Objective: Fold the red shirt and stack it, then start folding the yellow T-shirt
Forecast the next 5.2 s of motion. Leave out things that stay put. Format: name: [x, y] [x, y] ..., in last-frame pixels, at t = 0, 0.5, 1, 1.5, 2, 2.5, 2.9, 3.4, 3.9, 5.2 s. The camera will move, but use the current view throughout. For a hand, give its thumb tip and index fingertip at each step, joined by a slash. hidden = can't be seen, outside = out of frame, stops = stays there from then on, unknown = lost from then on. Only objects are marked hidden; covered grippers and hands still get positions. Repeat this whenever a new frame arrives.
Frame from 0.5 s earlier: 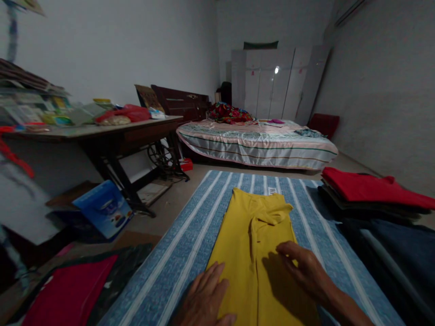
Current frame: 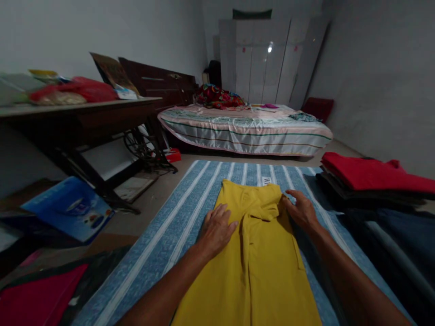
yellow T-shirt: [249, 254] [250, 252] [249, 241] [245, 238] [245, 236] [247, 238] [248, 238] [248, 236] [248, 235] [249, 242]
left hand: [235, 223]/[233, 216] [234, 225]/[233, 215] [222, 191]/[224, 193] [228, 186]/[225, 185] [228, 184]/[226, 176] [230, 181]/[227, 177] [229, 182]/[226, 176] [228, 182]/[228, 177] [229, 180]/[228, 176] [226, 192]/[228, 189]
right hand: [286, 199]/[285, 193] [282, 202]/[283, 195] [282, 199]/[283, 198] [262, 216]/[263, 218] [264, 219]/[263, 219] [285, 196]/[287, 194] [284, 198]/[287, 191] [281, 198]/[283, 194] [281, 198]/[281, 194] [281, 203]/[282, 206]

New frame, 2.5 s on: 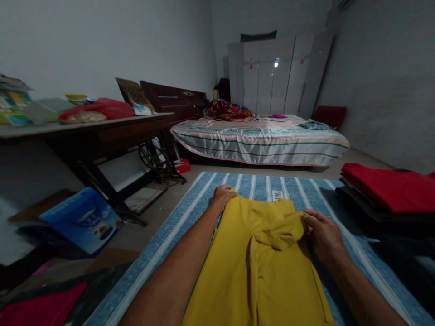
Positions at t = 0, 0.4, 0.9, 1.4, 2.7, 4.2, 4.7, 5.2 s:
yellow T-shirt: [257, 264] [258, 265] [257, 263] [257, 261] [258, 276] outside [257, 282] [260, 276]
left hand: [237, 194]/[234, 189] [236, 195]/[233, 188] [235, 195]/[235, 189] [236, 193]/[235, 189] [232, 208]/[234, 206] [196, 303]/[207, 297] [227, 191]/[227, 187] [242, 219]/[240, 208]
right hand: [300, 215]/[303, 212] [300, 217]/[302, 208] [296, 217]/[298, 212] [295, 217]/[296, 211] [297, 225]/[298, 228] outside [303, 194]/[303, 195] [291, 206]/[294, 220]

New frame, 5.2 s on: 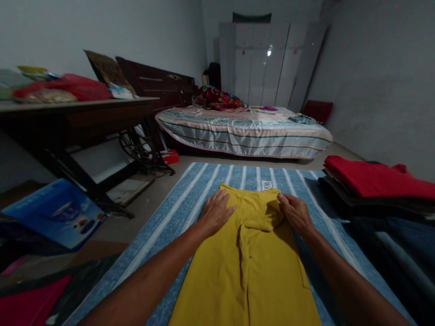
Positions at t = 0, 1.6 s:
left hand: [232, 209]/[230, 198] [233, 199]/[230, 193]
right hand: [278, 195]/[280, 208] [277, 208]/[274, 203]

